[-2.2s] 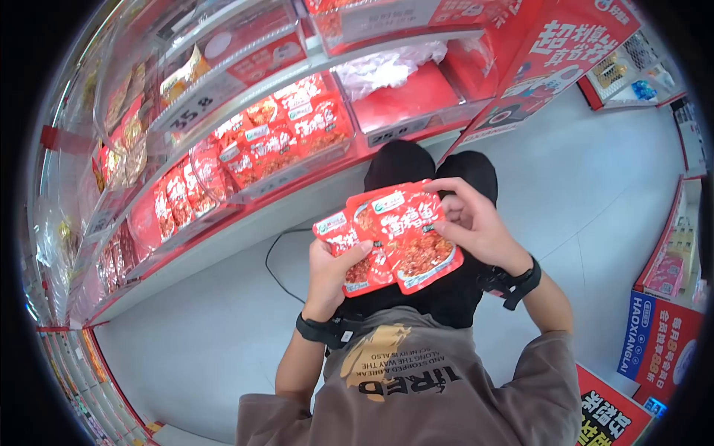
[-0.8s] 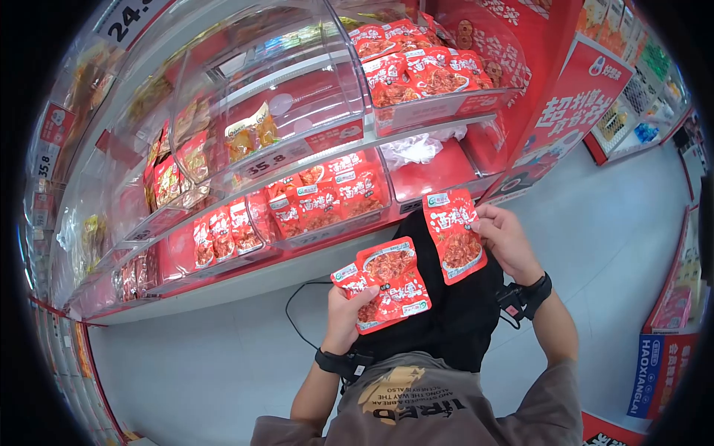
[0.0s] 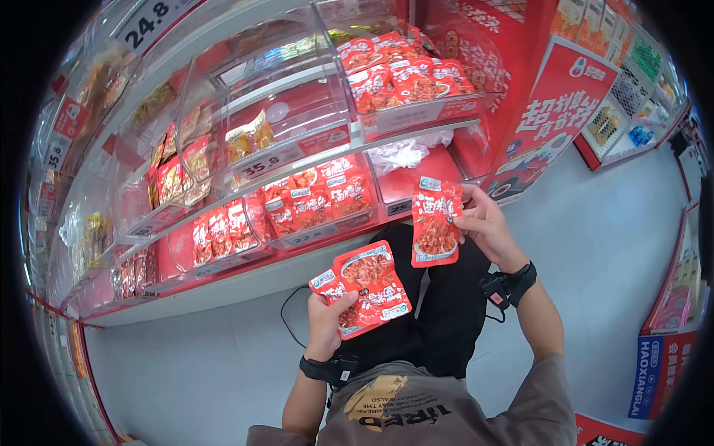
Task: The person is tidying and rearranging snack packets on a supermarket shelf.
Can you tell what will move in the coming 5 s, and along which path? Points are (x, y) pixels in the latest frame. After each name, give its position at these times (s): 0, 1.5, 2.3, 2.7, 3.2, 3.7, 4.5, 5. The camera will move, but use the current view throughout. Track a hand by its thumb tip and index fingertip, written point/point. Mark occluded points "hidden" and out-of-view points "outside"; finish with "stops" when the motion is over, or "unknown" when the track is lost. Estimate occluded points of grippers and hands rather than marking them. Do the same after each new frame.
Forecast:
red snack packet: (436, 221) (316, 191) (339, 193) stops
red snack packet: (374, 284) (285, 330) (284, 326) (327, 262) (303, 214) (299, 223) (296, 219) (318, 229)
red snack packet: (334, 297) (260, 338) (256, 336) (301, 326) (269, 342) (285, 328) (325, 313) (302, 316)
left hand: (354, 292)/(349, 278) (274, 336)/(270, 324) (271, 335)/(263, 322) (299, 321)/(292, 305) (262, 338)/(257, 329) (286, 326)/(279, 310) (320, 321)/(319, 310) (299, 324)/(295, 316)
right hand: (457, 216)/(455, 192) (331, 180)/(337, 178) (291, 236)/(301, 225) (347, 235)/(346, 228) (327, 196)/(327, 187) (307, 284)/(302, 260) (311, 204)/(309, 191) (350, 206)/(346, 201)

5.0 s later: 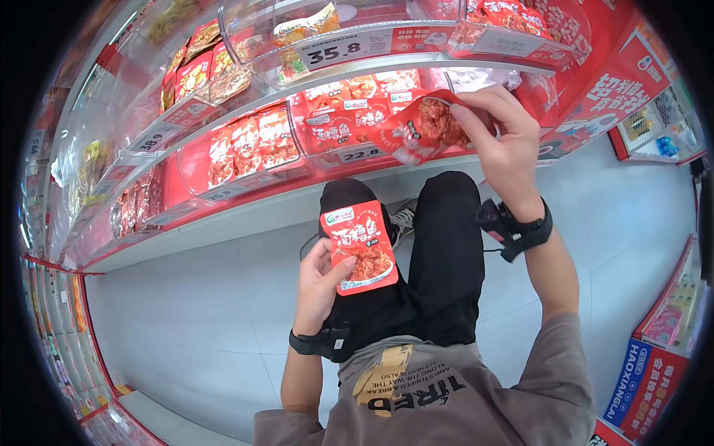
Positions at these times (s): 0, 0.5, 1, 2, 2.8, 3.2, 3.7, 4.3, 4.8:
red snack packet: (424, 128) (369, 221) (389, 144) (405, 115) hidden hidden hidden hidden hidden
red snack packet: (359, 248) (348, 248) (346, 244) (385, 233) (428, 100) (413, 94) (410, 99) (410, 99) hidden
red snack packet: hidden hidden hidden hidden (507, 15) (507, 15) (489, 8) (532, 52) (377, 106)
left hand: (352, 258)/(347, 247) (354, 240)/(344, 225) (341, 253)/(331, 246) (378, 249)/(370, 233) (362, 126)/(376, 118) (378, 126)/(388, 116) (413, 193)/(423, 176) (347, 142)/(336, 112) (370, 131)/(341, 101)
right hand: (461, 111)/(457, 104) (400, 225)/(403, 204) (401, 151)/(411, 129) (397, 219)/(379, 185) (450, 97)/(444, 86) (432, 112)/(429, 105) outside (596, 58)/(597, 50) (401, 105)/(402, 99)

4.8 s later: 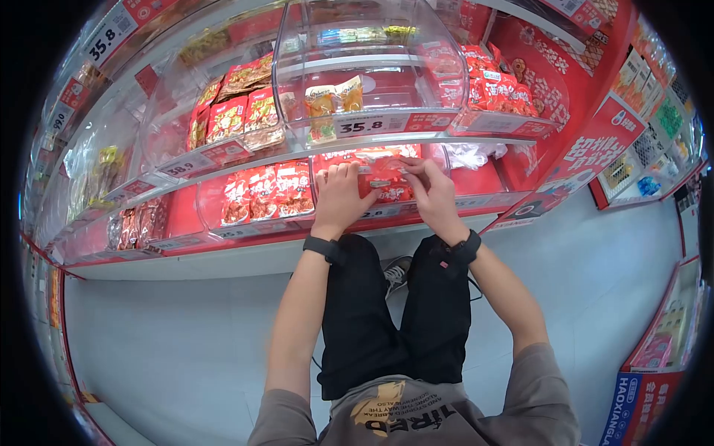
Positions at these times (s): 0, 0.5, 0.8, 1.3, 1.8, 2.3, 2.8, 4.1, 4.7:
red snack packet: (387, 174) (369, 160) (362, 159) (345, 160) hidden hidden hidden hidden hidden
red snack packet: hidden hidden hidden hidden (522, 101) (508, 89) (511, 158) (384, 155) hidden
left hand: (378, 194)/(356, 166) (376, 193)/(359, 169) (377, 194)/(362, 172) (375, 190)/(362, 170) (371, 190)/(353, 168) (380, 186)/(370, 162) stops
right hand: (408, 176)/(410, 171) (391, 160)/(390, 153) (392, 161)/(384, 150) (361, 147)/(358, 142) (373, 189)/(372, 177) (496, 88)/(503, 72) (545, 152)/(556, 138) (403, 150)/(405, 145) (402, 138)/(401, 134)

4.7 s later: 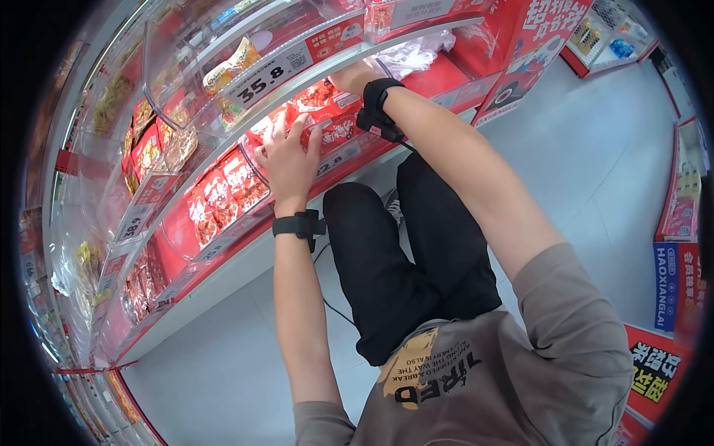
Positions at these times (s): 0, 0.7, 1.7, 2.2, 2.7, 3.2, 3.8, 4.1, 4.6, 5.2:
red snack packet: hidden hidden outside outside (326, 109) (330, 88) (316, 91) stops
right hand: (329, 72)/(328, 68) (312, 87)/(312, 89) outside outside (349, 96)/(337, 89) (347, 74)/(349, 70) (335, 89)/(344, 87) (340, 92)/(336, 86) (338, 96)/(334, 87) (334, 93)/(335, 91)

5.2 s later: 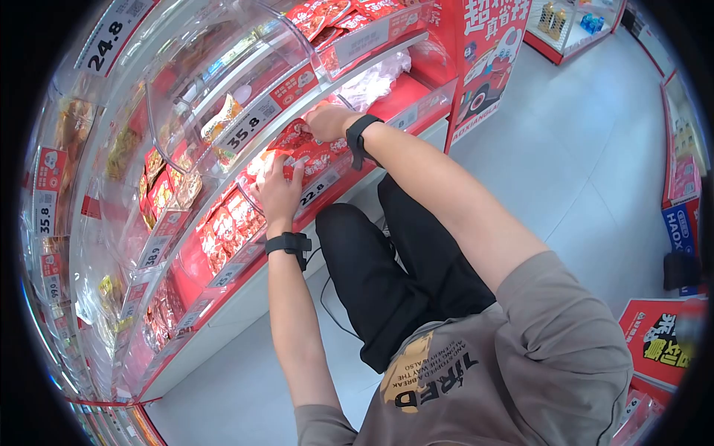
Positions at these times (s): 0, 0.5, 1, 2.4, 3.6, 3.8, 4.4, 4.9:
red snack packet: hidden hidden hidden hidden outside outside (237, 222) (299, 242)
red snack packet: hidden hidden hidden hidden outside outside (276, 236) (346, 216)
left hand: (302, 166)/(285, 157) (307, 167)/(283, 156) (306, 167)/(284, 156) (304, 168)/(284, 156) (292, 176)/(279, 166) (290, 194)/(286, 185) (277, 254)/(263, 221) (306, 258)/(297, 227)
right hand: (308, 130)/(310, 128) (312, 133)/(314, 132) (312, 134)/(317, 129) (304, 132)/(309, 122) outside outside (341, 274)/(305, 255) (368, 217)/(357, 210)

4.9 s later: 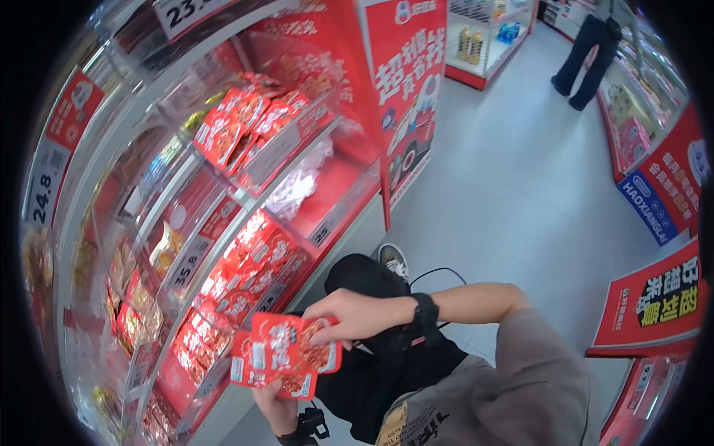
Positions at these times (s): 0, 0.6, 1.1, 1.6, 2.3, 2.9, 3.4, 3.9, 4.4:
red snack packet: (262, 368) (188, 364) (180, 327) (187, 318) (190, 317) (192, 317) (192, 317) hidden hidden
red snack packet: (296, 343) (356, 286) (390, 262) (392, 261) (397, 262) (273, 366) (181, 341) (180, 341) hidden
left hand: (273, 380)/(257, 351) (188, 373)/(184, 365) (177, 338)/(171, 327) (181, 317)/(182, 312) (198, 321)/(189, 309) (276, 390)/(273, 377) (173, 350)/(173, 348) (180, 347)/(170, 341) (222, 377)/(209, 356)
right hand: (315, 342)/(305, 333) (374, 278)/(366, 273) (405, 254)/(398, 252) (407, 256)/(399, 254) (412, 258)/(404, 254) (312, 371)/(291, 359) (360, 329)/(350, 332) (369, 272)/(365, 279) (231, 138)/(234, 123)

